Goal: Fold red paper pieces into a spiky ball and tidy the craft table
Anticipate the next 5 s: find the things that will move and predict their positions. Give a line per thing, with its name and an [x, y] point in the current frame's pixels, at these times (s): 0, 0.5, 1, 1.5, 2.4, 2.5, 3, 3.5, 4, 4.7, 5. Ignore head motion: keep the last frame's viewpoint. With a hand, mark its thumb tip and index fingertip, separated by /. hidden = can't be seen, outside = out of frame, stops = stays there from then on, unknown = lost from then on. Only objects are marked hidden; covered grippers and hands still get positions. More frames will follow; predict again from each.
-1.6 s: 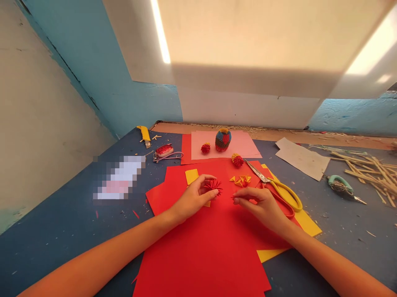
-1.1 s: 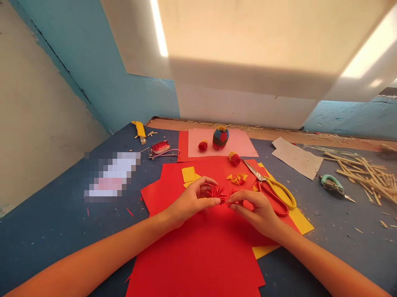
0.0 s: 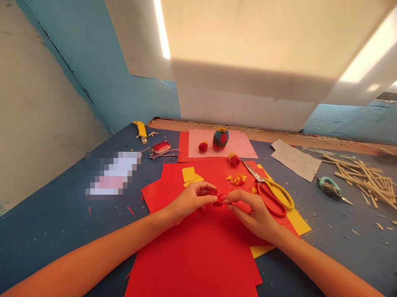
spiky red paper ball: [218, 199] [216, 197] [214, 196] [212, 195] [217, 197] [217, 198] [217, 198] [216, 199] [217, 201] [213, 206] [217, 201]
left hand: [220, 198]/[217, 193] [220, 197]/[223, 188] [219, 193]/[217, 191] [217, 200]/[215, 181] [222, 205]/[220, 187] [221, 205]/[220, 188] [222, 207]/[220, 193] [222, 208]/[222, 185] [222, 211]/[223, 194] [220, 217]/[223, 200] [221, 210]/[221, 189]

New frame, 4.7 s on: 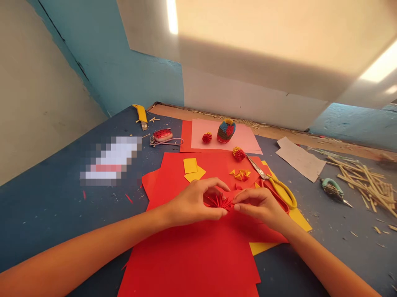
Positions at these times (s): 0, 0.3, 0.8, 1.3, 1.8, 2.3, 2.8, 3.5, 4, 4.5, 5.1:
spiky red paper ball: [218, 200] [223, 195] [223, 196] [224, 195] [223, 195] [224, 196] [226, 189] [227, 190] stops
left hand: [226, 212]/[229, 195] [227, 205]/[227, 183] [227, 205]/[225, 185] [230, 206]/[225, 186] [230, 205]/[224, 189] [230, 205]/[224, 190] [231, 198]/[224, 178] [229, 196]/[221, 178] [232, 195]/[223, 179] [232, 197]/[223, 178] [233, 199]/[226, 182]
right hand: [234, 208]/[233, 208] [235, 205]/[234, 205] [234, 203]/[234, 201] [233, 202]/[237, 199] [231, 200]/[235, 198] [231, 200]/[237, 193] [233, 195]/[239, 190] [234, 194]/[239, 189] [233, 197]/[240, 191] [235, 195]/[241, 179] [234, 195]/[244, 179]

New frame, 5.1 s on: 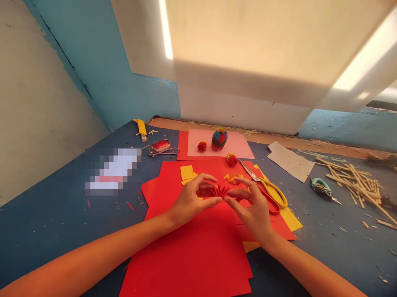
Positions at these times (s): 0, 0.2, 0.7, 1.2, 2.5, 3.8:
spiky red paper ball: [221, 191] [220, 186] [212, 182] [213, 182] [214, 184] [216, 192]
left hand: [223, 199]/[217, 185] [222, 190]/[215, 178] [216, 183]/[212, 176] [217, 187]/[209, 180] [218, 186]/[209, 181] [219, 197]/[217, 188]
right hand: [225, 196]/[233, 181] [231, 188]/[237, 174] [238, 192]/[225, 192] [238, 192]/[227, 195] [234, 190]/[227, 192] [228, 200]/[231, 197]

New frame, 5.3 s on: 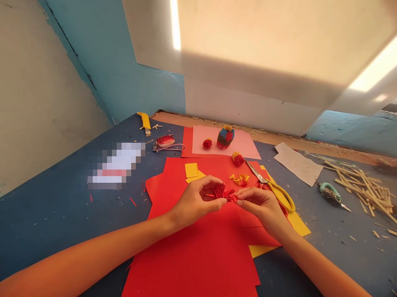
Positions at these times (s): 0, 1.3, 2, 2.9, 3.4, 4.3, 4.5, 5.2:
spiky red paper ball: [224, 194] [223, 196] [230, 194] [229, 205] [228, 199] [225, 192] [219, 185] [222, 192]
left hand: [228, 200]/[225, 192] [227, 204]/[227, 194] [231, 199]/[228, 188] [230, 207]/[230, 197] [231, 204]/[227, 192] [229, 195]/[223, 187] [223, 186]/[216, 180] [227, 193]/[221, 187]
right hand: [237, 202]/[239, 201] [233, 204]/[237, 202] [236, 197]/[243, 194] [242, 204]/[236, 204] [245, 205]/[233, 205] [261, 188]/[252, 187] [261, 179]/[253, 178] [251, 191]/[243, 193]

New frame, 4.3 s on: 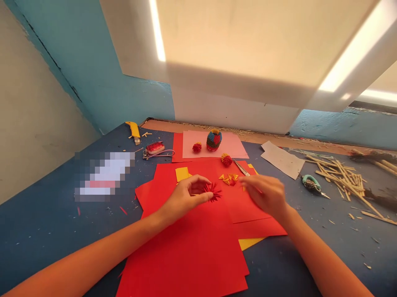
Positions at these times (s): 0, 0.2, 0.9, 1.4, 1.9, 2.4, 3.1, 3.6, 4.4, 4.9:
spiky red paper ball: [213, 192] [207, 186] [210, 193] [211, 193] [210, 189] [213, 192] [213, 195] stops
small folded red paper piece: hidden [234, 190] [234, 190] [233, 191] [233, 190] [223, 199] stops
left hand: [215, 194]/[211, 188] [210, 186]/[205, 182] [214, 193]/[210, 188] [213, 194]/[209, 189] [214, 192]/[208, 186] [213, 194]/[212, 183] [216, 197]/[211, 191] stops
right hand: [244, 185]/[237, 185] [246, 177]/[240, 177] [239, 190]/[232, 192] [240, 191]/[231, 194] [240, 191]/[232, 198] [225, 199]/[226, 200] [224, 199]/[225, 198] [224, 199]/[225, 198] [222, 201]/[223, 201] [223, 201]/[223, 201]

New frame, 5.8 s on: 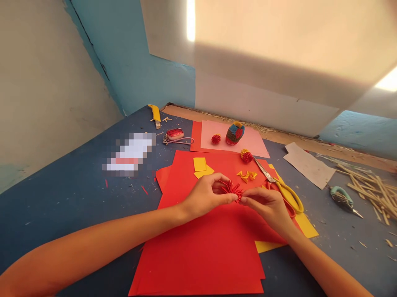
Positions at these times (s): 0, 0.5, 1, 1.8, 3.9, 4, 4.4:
spiky red paper ball: [233, 191] [236, 187] [238, 188] [240, 187] [202, 159] [198, 152] [189, 147]
small yellow paper squares: [202, 167] [202, 167] [202, 167] [202, 167] [202, 167] [202, 167] [203, 181]
left hand: [239, 199]/[232, 188] [241, 195]/[234, 185] [240, 194]/[236, 183] [241, 193]/[238, 186] [203, 152]/[207, 152] [196, 145]/[200, 145] [190, 142]/[190, 139]
right hand: [241, 199]/[241, 199] [243, 193]/[249, 193] [243, 191]/[249, 190] [244, 191]/[249, 182] unknown

